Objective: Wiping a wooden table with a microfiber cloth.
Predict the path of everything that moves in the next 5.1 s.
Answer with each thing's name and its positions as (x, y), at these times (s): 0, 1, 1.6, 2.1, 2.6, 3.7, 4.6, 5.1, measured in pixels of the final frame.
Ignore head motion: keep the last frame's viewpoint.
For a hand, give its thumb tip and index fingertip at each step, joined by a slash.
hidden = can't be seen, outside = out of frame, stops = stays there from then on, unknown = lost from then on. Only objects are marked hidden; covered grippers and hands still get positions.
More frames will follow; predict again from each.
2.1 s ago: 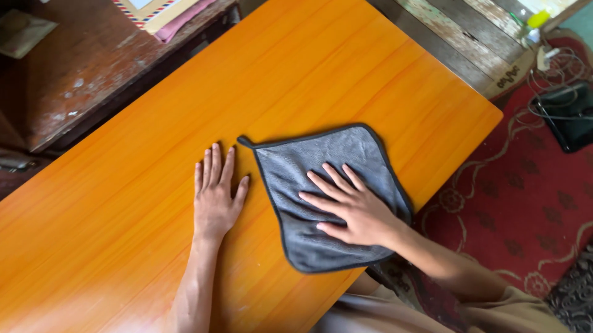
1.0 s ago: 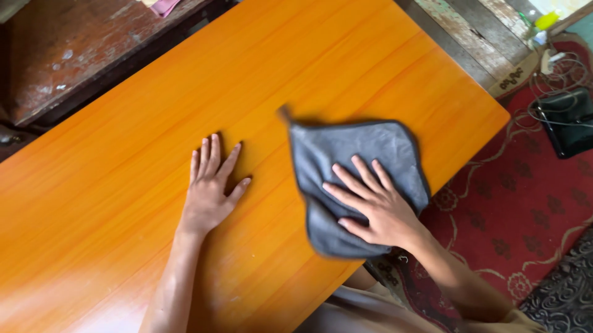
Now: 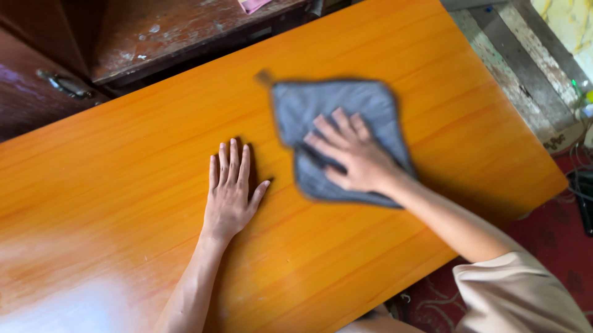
gray microfiber cloth: (343, 141) (337, 69) (286, 94) (391, 46) (292, 101) (314, 112) (337, 87) (332, 92)
right hand: (323, 171)/(310, 136) (306, 81)/(304, 47) (269, 113)/(255, 80) (361, 35)/(382, 13) (270, 123)/(257, 94) (291, 133)/(279, 102) (314, 92)/(312, 62) (304, 108)/(298, 79)

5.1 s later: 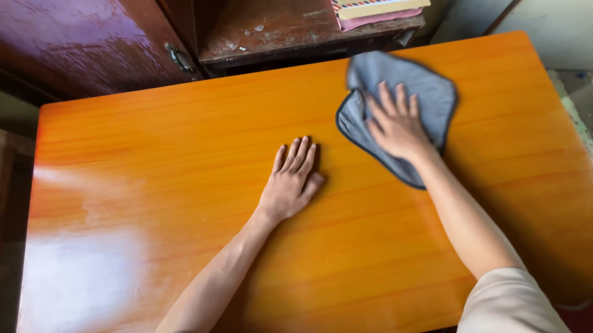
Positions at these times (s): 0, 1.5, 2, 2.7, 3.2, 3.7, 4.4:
gray microfiber cloth: (398, 115) (335, 149) (363, 125) (349, 142) (334, 158) (369, 126) (314, 175)
left hand: (320, 178)/(311, 145) (231, 162)/(211, 136) stops
right hand: (369, 123)/(369, 96) (317, 168)/(305, 139) (342, 135)/(339, 106) (329, 150)/(324, 120) (317, 191)/(301, 158) (343, 144)/(341, 111) (304, 203)/(286, 174)

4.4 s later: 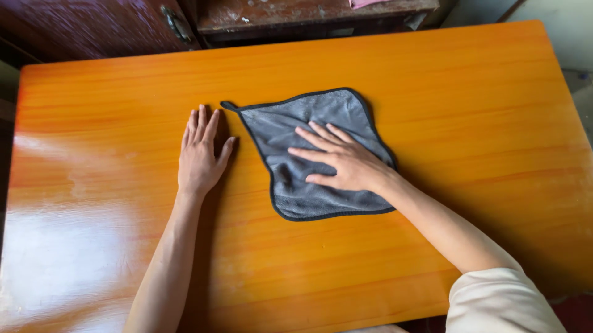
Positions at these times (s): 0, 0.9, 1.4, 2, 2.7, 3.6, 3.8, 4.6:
gray microfiber cloth: (319, 155) (331, 146) (350, 127) (333, 139) (345, 140) (348, 137) (311, 198) (354, 129)
right hand: (307, 184)/(289, 153) (315, 182)/(297, 153) (328, 138)/(320, 106) (315, 170)/(300, 135) (319, 173)/(308, 141) (318, 171)/(314, 126) (293, 246)/(274, 200) (326, 149)/(320, 115)

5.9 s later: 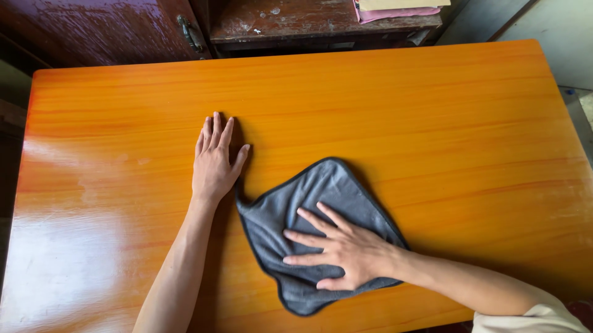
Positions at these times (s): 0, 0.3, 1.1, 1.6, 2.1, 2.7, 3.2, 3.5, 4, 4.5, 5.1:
gray microfiber cloth: (319, 237) (332, 217) (335, 205) (334, 206) (366, 150) (313, 263) (363, 164) (346, 194) (339, 206) (340, 196) (331, 229)
right hand: (320, 289)/(286, 264) (313, 241)/(293, 212) (323, 249)/(298, 223) (322, 247)/(298, 216) (341, 158)/(336, 127) (319, 316)/(282, 290) (342, 176)/(336, 143) (322, 232)/(306, 195) (318, 232)/(300, 199) (315, 238)/(298, 200) (320, 259)/(299, 228)

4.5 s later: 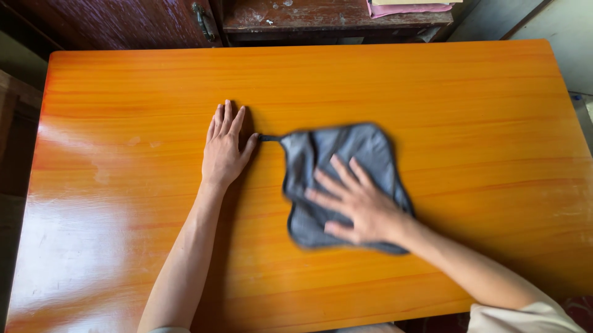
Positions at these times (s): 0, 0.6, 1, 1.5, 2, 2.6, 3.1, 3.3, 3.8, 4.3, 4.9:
gray microfiber cloth: (347, 187) (336, 219) (361, 161) (361, 161) (334, 224) (361, 148) (304, 235) (294, 256) (342, 155) (341, 158) (362, 140)
right hand: (321, 227)/(305, 189) (325, 248)/(305, 217) (342, 175)/(334, 145) (339, 186)/(330, 154) (330, 270)/(303, 241) (342, 159)/(336, 129) (298, 280)/(268, 250) (300, 306)/(265, 287) (326, 169)/(314, 141) (323, 183)/(313, 152) (343, 147)/(341, 115)

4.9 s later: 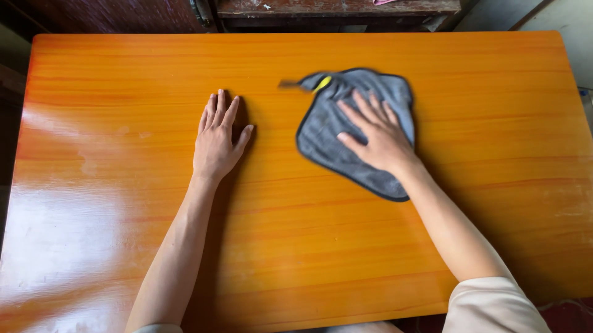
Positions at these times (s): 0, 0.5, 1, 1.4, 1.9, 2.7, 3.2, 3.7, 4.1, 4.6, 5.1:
gray microfiber cloth: (358, 131) (361, 130) (362, 131) (343, 152) (344, 154) (356, 140) (354, 140) (330, 172) (288, 238) (289, 181) (261, 71)
left hand: (250, 127)/(234, 96) (252, 126)/(235, 97) (251, 125)/(236, 95) (250, 125)/(234, 95) (249, 125)/(234, 94) (251, 124)/(234, 95) (250, 125)/(234, 95) (250, 126)/(234, 95) (251, 128)/(235, 98) (202, 110)/(198, 87) (207, 109)/(189, 80)
right hand: (338, 138)/(336, 105) (344, 145)/(340, 112) (342, 147)/(339, 114) (319, 185)/(307, 152) (323, 173)/(313, 137) (332, 165)/(326, 132) (331, 165)/(325, 132) (308, 213)/(291, 178) (297, 295)/(263, 275) (274, 216)/(250, 186) (230, 70)/(234, 42)

